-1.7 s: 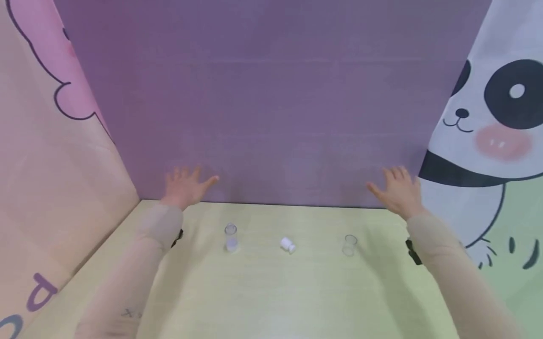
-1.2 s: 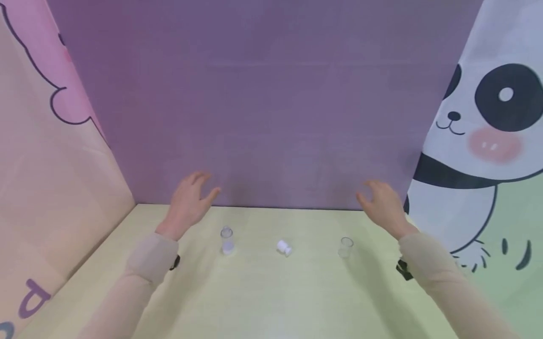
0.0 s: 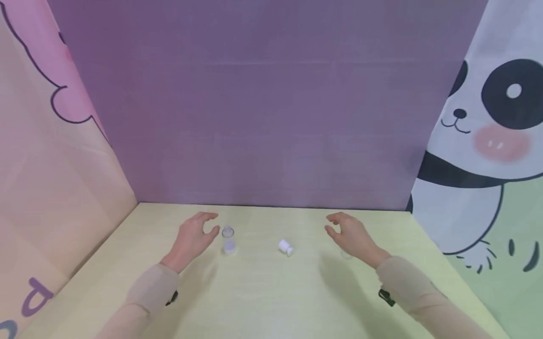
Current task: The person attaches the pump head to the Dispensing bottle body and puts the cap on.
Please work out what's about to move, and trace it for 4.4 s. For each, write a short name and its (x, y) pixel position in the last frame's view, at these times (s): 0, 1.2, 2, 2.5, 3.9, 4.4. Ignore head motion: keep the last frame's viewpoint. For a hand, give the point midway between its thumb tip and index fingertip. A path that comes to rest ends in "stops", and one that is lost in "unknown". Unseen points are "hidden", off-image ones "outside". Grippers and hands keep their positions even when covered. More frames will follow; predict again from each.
clear bottle body with white base: (228, 241) (228, 241) (228, 239) (228, 239) (246, 235) (255, 237)
white pump head: (286, 248) (286, 248) (285, 246) (287, 245) (299, 228) (300, 228)
left hand: (219, 221) (228, 246) (229, 244) (230, 245) (246, 239) (255, 242)
right hand: (328, 222) (294, 246) (285, 250) (287, 248) (300, 228) (300, 228)

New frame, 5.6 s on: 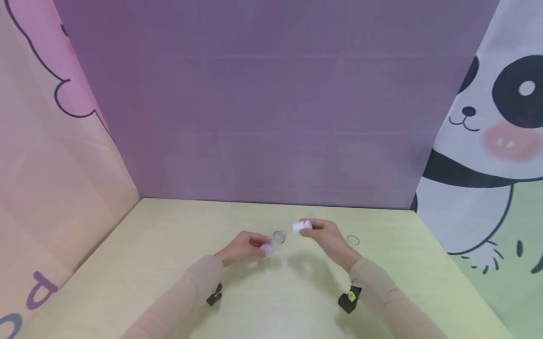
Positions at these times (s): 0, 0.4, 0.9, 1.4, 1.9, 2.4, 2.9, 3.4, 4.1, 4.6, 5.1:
clear bottle body with white base: (273, 243) (281, 242) (284, 244) stops
left hand: (271, 247) (278, 246) (282, 247) (283, 247) (283, 248) (282, 246) stops

